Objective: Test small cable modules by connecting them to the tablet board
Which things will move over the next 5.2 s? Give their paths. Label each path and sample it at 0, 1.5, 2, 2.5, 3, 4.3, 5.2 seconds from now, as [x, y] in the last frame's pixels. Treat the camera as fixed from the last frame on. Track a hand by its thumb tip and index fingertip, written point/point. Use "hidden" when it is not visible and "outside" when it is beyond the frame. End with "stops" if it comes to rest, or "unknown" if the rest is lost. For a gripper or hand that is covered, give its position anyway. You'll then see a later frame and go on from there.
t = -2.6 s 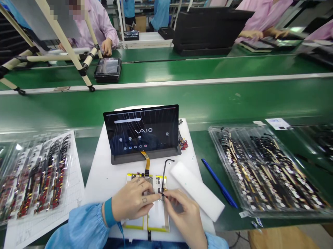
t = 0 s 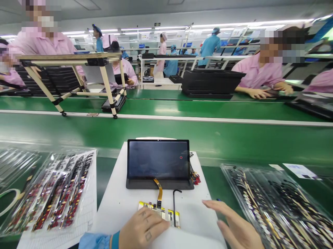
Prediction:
white foam block: [188, 241] hidden hidden hidden [191, 246] outside outside
right hand: [210, 221]/[200, 205] [206, 190]/[200, 186] unknown

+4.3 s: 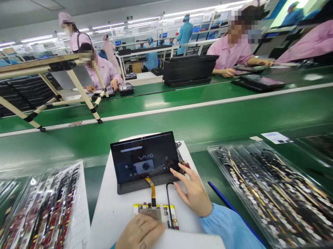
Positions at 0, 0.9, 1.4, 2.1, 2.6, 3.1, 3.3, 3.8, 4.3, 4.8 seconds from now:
white foam block: [188, 241] [189, 243] [182, 238] [173, 233] [169, 236] [174, 239] [173, 239] [172, 234] [171, 232] [170, 236]
right hand: [177, 181]/[172, 170] [176, 182]/[170, 169] [177, 179]/[172, 165] [173, 171]/[172, 157] [178, 175]/[176, 162] [157, 192]/[150, 178] [150, 195]/[146, 179] [188, 174]/[183, 161] [191, 171]/[187, 161] [189, 171]/[185, 162]

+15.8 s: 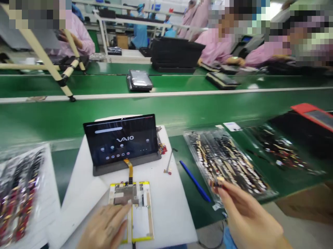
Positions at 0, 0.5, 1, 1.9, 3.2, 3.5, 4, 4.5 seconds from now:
white foam block: [78, 210] [78, 210] [78, 210] [78, 210] [97, 213] [146, 209] [152, 197] [154, 199]
black flex cable module with red board: [215, 185] [148, 182] [146, 183] [145, 182] stops
left hand: [123, 219]/[135, 207] [134, 205]/[141, 202] [135, 205]/[142, 202] [135, 208]/[145, 202] [88, 224]/[88, 203] [133, 215]/[143, 203] [145, 203]/[149, 199] [144, 205]/[148, 202]
right hand: [219, 190]/[221, 179] [152, 202]/[147, 201] [152, 203]/[147, 200] [152, 202]/[146, 200] [133, 175]/[129, 152] [164, 156]/[161, 141] [171, 154]/[169, 143] [143, 165]/[138, 154]

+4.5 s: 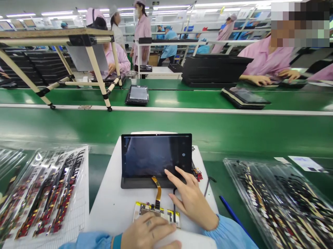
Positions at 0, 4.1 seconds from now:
right hand: [172, 190]/[168, 175] [191, 159]/[192, 144]

